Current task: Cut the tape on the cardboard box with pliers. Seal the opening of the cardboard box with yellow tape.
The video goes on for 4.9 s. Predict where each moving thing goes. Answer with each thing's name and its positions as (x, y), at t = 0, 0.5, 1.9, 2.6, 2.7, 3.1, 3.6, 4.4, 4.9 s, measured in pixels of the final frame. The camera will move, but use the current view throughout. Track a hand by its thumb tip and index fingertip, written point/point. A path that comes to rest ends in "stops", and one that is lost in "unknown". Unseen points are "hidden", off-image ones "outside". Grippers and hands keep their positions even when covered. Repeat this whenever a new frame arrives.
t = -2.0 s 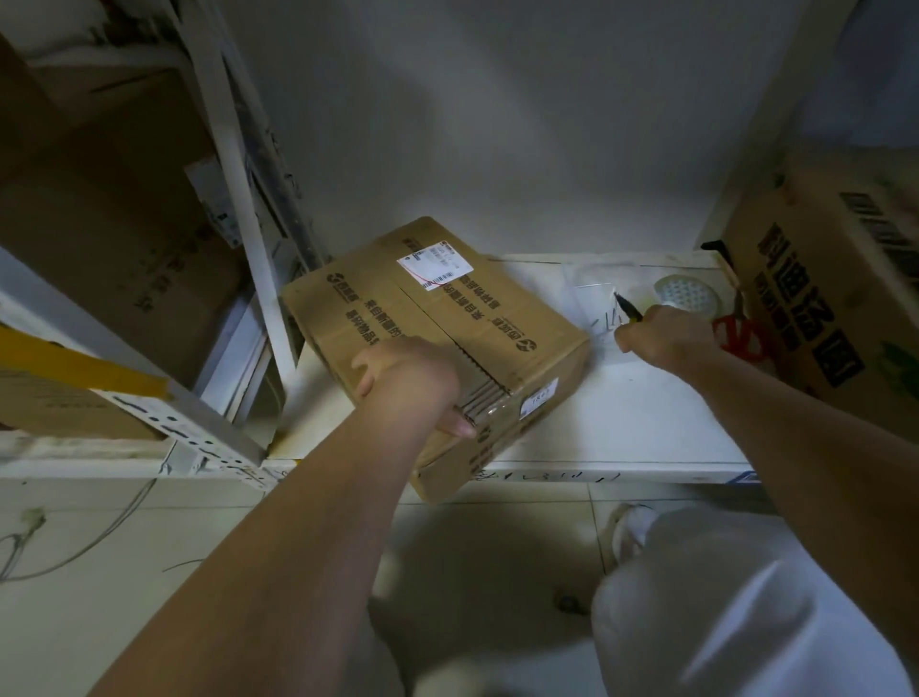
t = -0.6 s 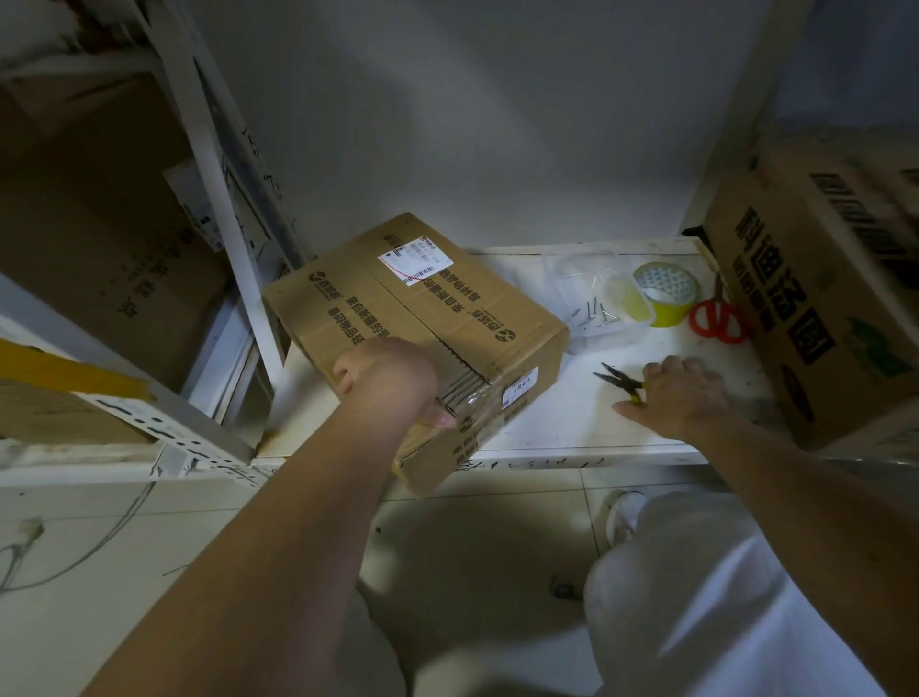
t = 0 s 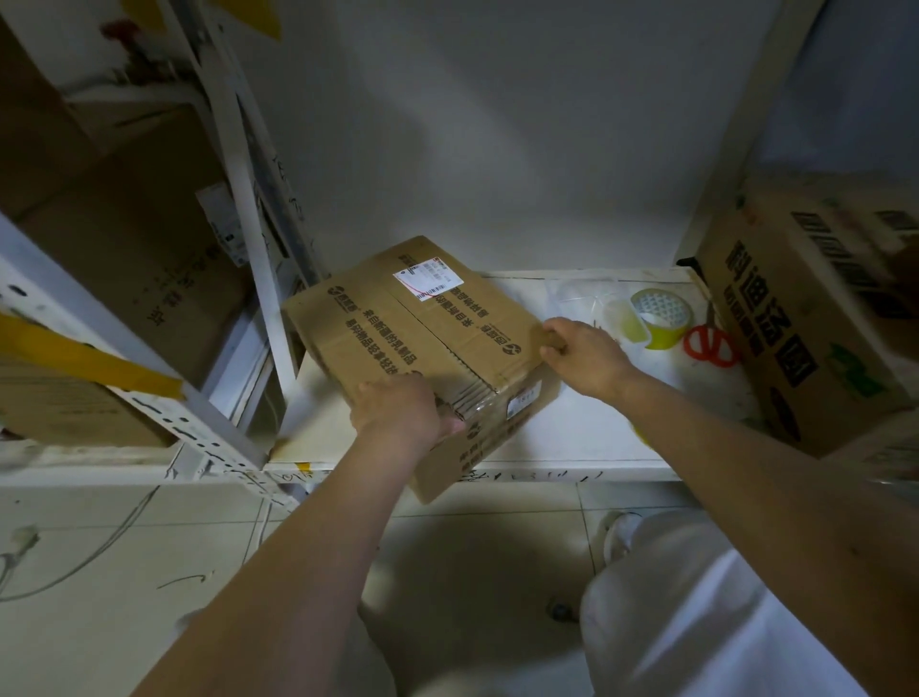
small cardboard box with white labels: (424, 352) (426, 350) (438, 326) stops
roll of yellow tape: (661, 316) (661, 316) (661, 316) (669, 304) (672, 300) (696, 264) (650, 332) (577, 389) (554, 362)
red-handled scissors: (709, 338) (709, 338) (709, 327) (699, 327) (695, 338) (701, 336) (683, 365) (592, 431) (592, 427)
left hand: (459, 419)/(409, 398) (467, 408)/(417, 394) (660, 329)/(659, 318) (671, 333)/(677, 334) (676, 323)/(683, 329) (698, 284)/(720, 282) (654, 350)/(674, 350) (565, 372)/(551, 360) (530, 346)/(506, 323)
right hand: (542, 343)/(543, 322) (568, 350)/(549, 333) (721, 344)/(717, 344) (712, 333)/(707, 338) (693, 337)/(702, 342) (694, 326)/(704, 342) (666, 373)/(688, 383) (589, 424)/(604, 426) (595, 373)/(583, 379)

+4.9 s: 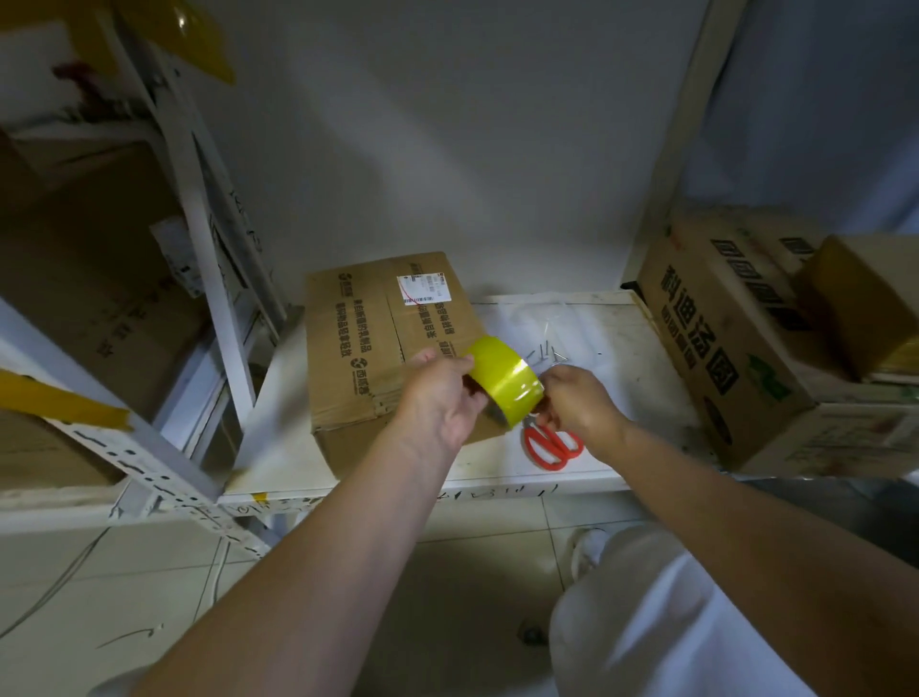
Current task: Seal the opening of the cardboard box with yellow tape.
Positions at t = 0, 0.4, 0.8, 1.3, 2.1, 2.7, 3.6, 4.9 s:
roll of yellow tape: (503, 379) (450, 362) (432, 361) (456, 401) (419, 449) (394, 502) (364, 516) (362, 497)
left hand: (478, 364)/(456, 344) (428, 366)/(400, 352) (420, 376)/(392, 350) (472, 389)/(470, 398) (435, 412)/(442, 422) (404, 472)/(403, 466) (365, 460)/(359, 467) (353, 448)/(348, 458)
right hand: (542, 388)/(531, 395) (483, 342)/(487, 360) (470, 338)/(474, 339) (445, 328)/(452, 335) (425, 369)/(414, 358) (381, 415)/(384, 421) (344, 388)/(348, 397) (333, 392)/(332, 394)

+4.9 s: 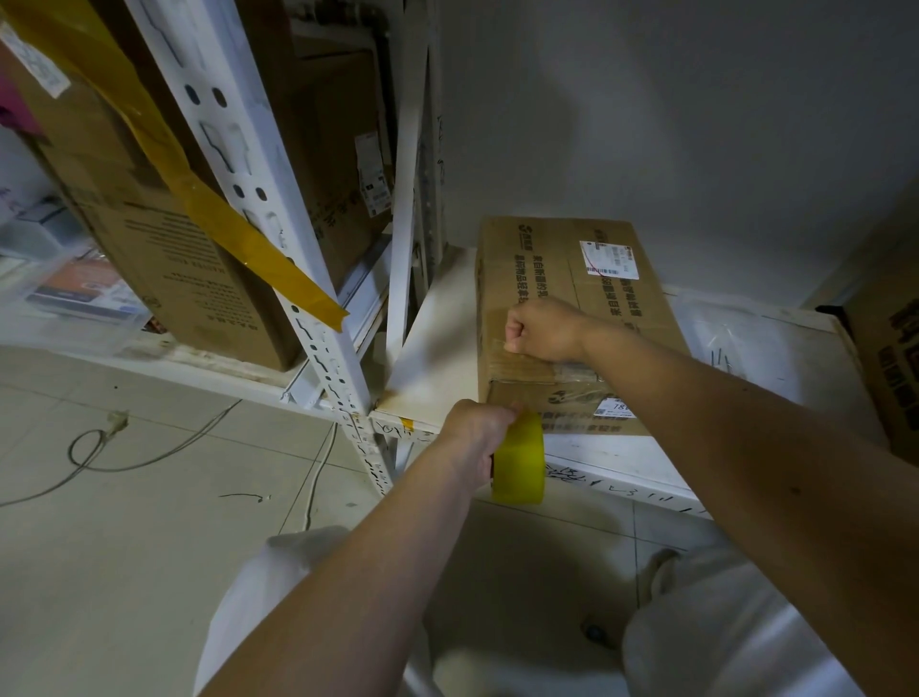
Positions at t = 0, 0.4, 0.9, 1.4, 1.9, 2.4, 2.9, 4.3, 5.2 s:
red-handled scissors: (712, 461) (712, 461) (712, 461) (712, 461) (712, 461) (712, 461) (712, 461) (712, 461) (758, 481)
left hand: (523, 408)/(509, 415) (522, 410)/(506, 417) (519, 417)/(507, 419) (517, 426)/(507, 424) (511, 403)/(494, 416) (525, 413)/(512, 428) (511, 422)/(505, 434) (519, 409)/(505, 425) (517, 414)/(499, 416)
right hand: (509, 345)/(508, 347) (508, 341)/(489, 350) (493, 356)/(511, 353) (501, 389)/(524, 361) (490, 385)/(511, 337) (490, 389)/(512, 338) (490, 393)/(513, 340) (733, 407)/(739, 413) (757, 498)/(771, 504)

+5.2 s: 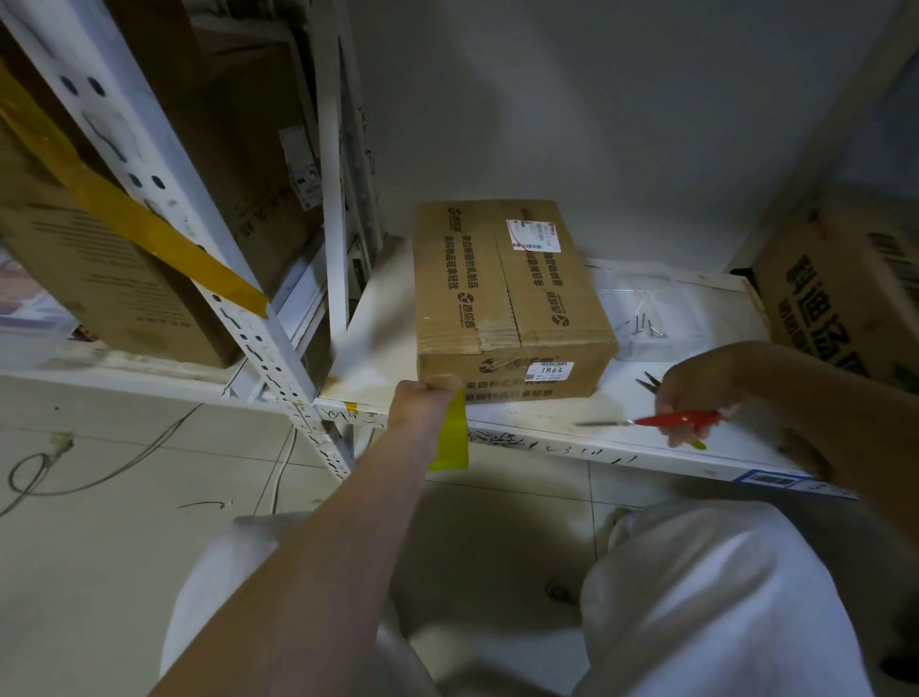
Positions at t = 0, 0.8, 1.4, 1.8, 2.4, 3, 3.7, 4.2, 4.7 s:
roll of yellow tape: (449, 430) (443, 433) (441, 435) (450, 453) (481, 453) (457, 460) (433, 452) (432, 451) (450, 450)
red-handled scissors: (663, 421) (509, 384) (502, 391) (526, 409) (631, 409) (621, 404) stops
left hand: (453, 386)/(436, 389) (455, 390)/(436, 389) (452, 390)/(432, 386) (471, 406)/(456, 403) (506, 412)/(488, 404) (479, 416)/(460, 409) (453, 405)/(431, 400) (448, 402)/(431, 397) (472, 404)/(453, 397)
right hand: (667, 438)/(680, 443) (486, 394)/(506, 410) (482, 401)/(504, 410) (510, 431)/(537, 415) (628, 424)/(648, 415) (550, 307)/(568, 313) (459, 390)/(460, 322) (423, 382)/(454, 333) (581, 311)/(577, 307)

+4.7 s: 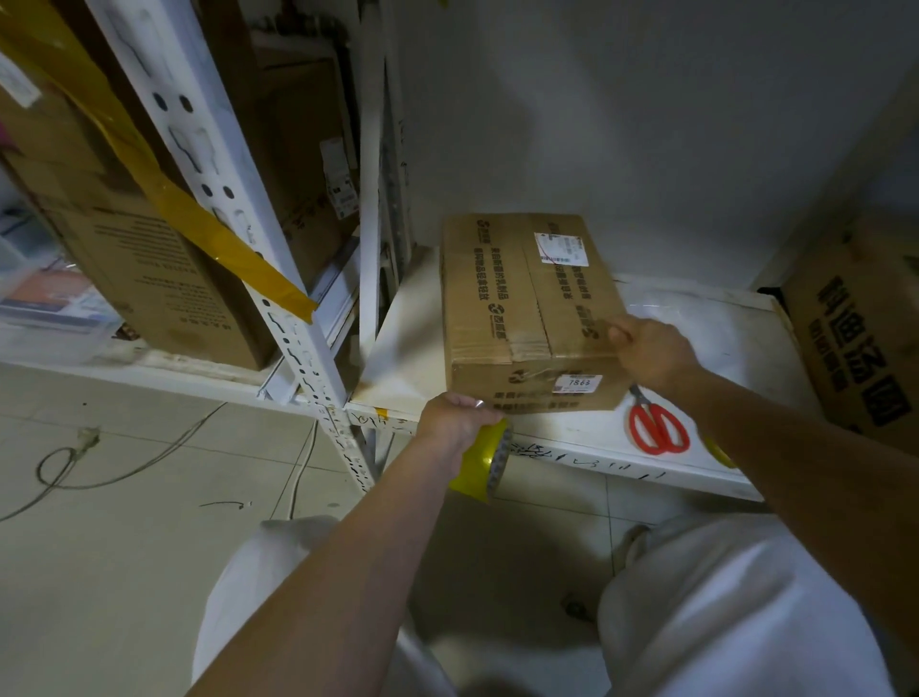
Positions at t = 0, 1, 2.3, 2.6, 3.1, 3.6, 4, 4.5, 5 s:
small cardboard box with white labels: (534, 310) (513, 308) stops
roll of yellow tape: (482, 458) (573, 429) (588, 429) (583, 437) (579, 432) (581, 429) (580, 430) (577, 432) (560, 463)
left hand: (505, 414)/(486, 406) (600, 395)/(584, 381) (596, 398)/(593, 401) (588, 403)/(581, 401) (587, 400)/(583, 395) (588, 398)/(588, 392) (598, 397)/(581, 384) (597, 413)/(573, 394) (573, 427)/(575, 417)
right hand: (615, 326)/(610, 321) (578, 383)/(578, 381) (592, 330)/(596, 335) (581, 341)/(583, 344) (576, 340)/(577, 342) (557, 337)/(589, 321) (583, 346)/(587, 332) (574, 370)/(584, 341) (560, 375)/(577, 331)

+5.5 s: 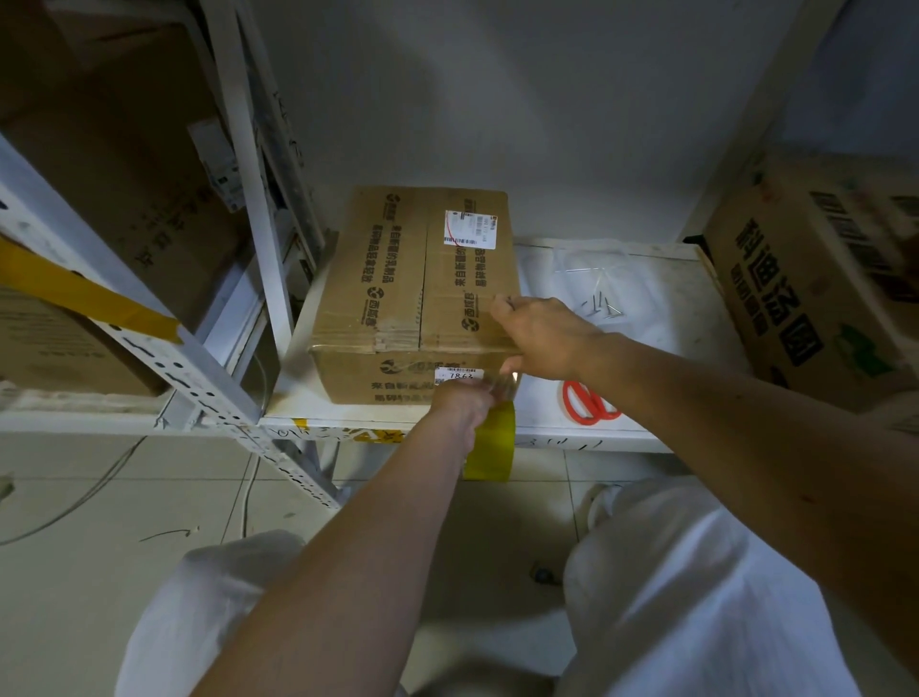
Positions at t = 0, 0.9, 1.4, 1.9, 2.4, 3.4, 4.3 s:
roll of yellow tape: (490, 441) (490, 439) (487, 441) (480, 443) (472, 446) (466, 450) (456, 452)
red-handled scissors: (586, 401) (586, 401) (581, 392) (613, 407) (590, 407) (548, 398) (551, 384)
left hand: (515, 387)/(504, 391) (504, 400)/(503, 394) (502, 402)/(499, 396) (511, 397)/(497, 398) (500, 403)/(489, 403) (499, 407)/(488, 406) (485, 414)/(481, 409)
right hand: (500, 365)/(489, 307) (578, 319)/(588, 328) (589, 411)/(602, 403) (602, 435)/(613, 440) (574, 427)/(583, 437) (526, 405)/(546, 415) (558, 394)/(580, 383)

